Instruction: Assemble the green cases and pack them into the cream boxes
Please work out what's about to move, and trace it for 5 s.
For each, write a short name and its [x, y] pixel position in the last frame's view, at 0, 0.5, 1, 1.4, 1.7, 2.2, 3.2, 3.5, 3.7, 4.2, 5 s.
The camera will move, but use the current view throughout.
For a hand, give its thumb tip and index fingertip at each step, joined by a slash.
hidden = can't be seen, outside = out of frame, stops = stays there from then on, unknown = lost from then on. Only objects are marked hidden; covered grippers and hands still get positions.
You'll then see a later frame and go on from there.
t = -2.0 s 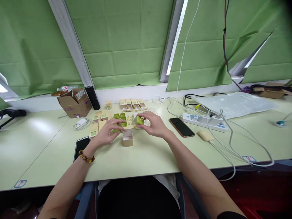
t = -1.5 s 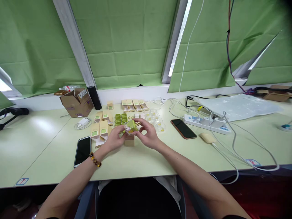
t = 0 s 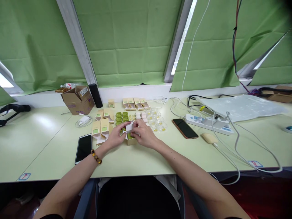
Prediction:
small cream box: [131, 139] [131, 138] [131, 138] [131, 138] [131, 139] [131, 139] [132, 136] [132, 136] [132, 136] [132, 135] [118, 98]
left hand: [125, 133]/[131, 122] [125, 130]/[130, 125] [128, 132]/[127, 125] [128, 133]/[129, 132] [125, 135]/[129, 132] [131, 134]/[131, 133] [121, 128]/[122, 126] [121, 128]/[123, 126] [124, 130]/[126, 125] [134, 140]/[135, 126] [119, 102]/[120, 96]
right hand: [132, 133]/[133, 136] [138, 124]/[137, 123] [136, 132]/[135, 123] [135, 134]/[133, 130] [134, 136]/[133, 134] [134, 137]/[134, 137] [142, 133]/[140, 128] [142, 142]/[140, 137] [140, 144]/[140, 139] stops

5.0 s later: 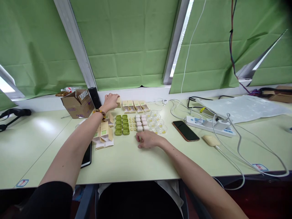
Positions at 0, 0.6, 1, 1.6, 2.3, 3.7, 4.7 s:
small cream box: [117, 101] [112, 108] [112, 107] [111, 108] hidden [110, 109] [110, 109]
green case shell: [126, 131] [126, 131] [126, 131] [126, 131] [126, 131] [130, 127] [125, 123]
left hand: [118, 105]/[120, 99] [115, 111]/[113, 106] [112, 110]/[111, 104] [111, 111]/[110, 105] [117, 112]/[118, 109] [130, 131]/[129, 122] [126, 126]/[130, 122]
right hand: [139, 148]/[140, 142] [140, 148]/[139, 142] [139, 148]/[139, 142] [140, 148]/[139, 142] [139, 147]/[139, 141] [134, 131]/[134, 122] [137, 128]/[135, 125]

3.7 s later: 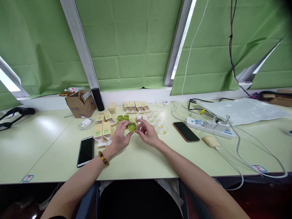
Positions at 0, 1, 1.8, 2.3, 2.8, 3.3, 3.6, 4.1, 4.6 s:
green case shell: [132, 127] [127, 123] [125, 122] [124, 121] [127, 124] [128, 127] [130, 127] [132, 127] [133, 129]
small yellowish clip: hidden hidden hidden [136, 122] [145, 118] [135, 127] [137, 125] [136, 127] hidden
left hand: [132, 130]/[131, 122] [128, 126]/[132, 122] [122, 123]/[129, 120] [126, 125]/[123, 120] [131, 129]/[127, 120] [134, 132]/[128, 124] [135, 133]/[132, 123] [130, 130]/[133, 123] [132, 131]/[135, 125]
right hand: [136, 131]/[135, 122] [139, 128]/[137, 125] [138, 129]/[137, 130] [136, 122]/[136, 124] [148, 117]/[147, 116] [140, 130]/[136, 132] [141, 124]/[139, 124] [139, 127]/[137, 128] [137, 130]/[132, 130]

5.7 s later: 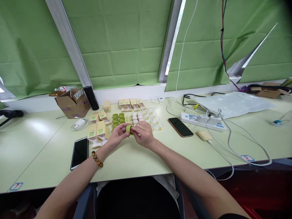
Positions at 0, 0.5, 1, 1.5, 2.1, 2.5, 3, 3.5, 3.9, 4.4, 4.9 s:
left hand: [130, 134]/[131, 125] [129, 129]/[125, 121] [127, 129]/[125, 126] [126, 127]/[125, 129] [123, 125]/[122, 123] [129, 131]/[127, 122] stops
right hand: [132, 128]/[131, 132] [130, 130]/[130, 122] [129, 131]/[130, 123] [129, 131]/[130, 124] [130, 129]/[131, 120] [131, 131]/[129, 121] [132, 131]/[127, 127] stops

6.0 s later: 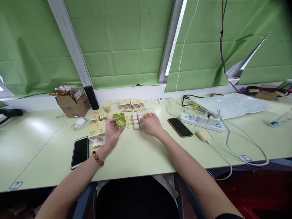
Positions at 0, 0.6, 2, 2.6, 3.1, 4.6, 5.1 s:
green case shell: [121, 122] [121, 122] [122, 123] [122, 123] [125, 124] [128, 127] [126, 127]
white case insert: hidden [141, 126] [146, 109] [147, 111] [133, 122] [132, 125] [130, 126]
left hand: [124, 127]/[116, 120] [125, 127]/[117, 120] [125, 127]/[118, 121] [125, 127]/[118, 121] [127, 129]/[122, 121] [131, 131]/[129, 122] [129, 130]/[127, 121]
right hand: [143, 125]/[141, 122] [145, 126]/[143, 123] [149, 111]/[148, 110] [150, 111]/[148, 112] [132, 125]/[135, 120] [132, 124]/[131, 124] [128, 126]/[128, 125]

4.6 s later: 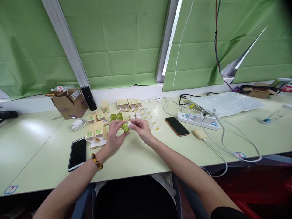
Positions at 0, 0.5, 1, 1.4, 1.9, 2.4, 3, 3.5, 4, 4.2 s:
white case insert: [130, 125] [127, 126] [123, 123] [127, 128] [127, 127] [126, 128] stops
left hand: [128, 131]/[126, 122] [127, 130]/[125, 121] [121, 123]/[121, 119] [124, 125]/[126, 128] [126, 127]/[128, 127] [127, 127]/[128, 124] [127, 131]/[127, 122] [126, 127]/[126, 126] stops
right hand: [129, 124]/[128, 124] [126, 126]/[125, 125] [126, 130]/[126, 121] [127, 131]/[124, 124] stops

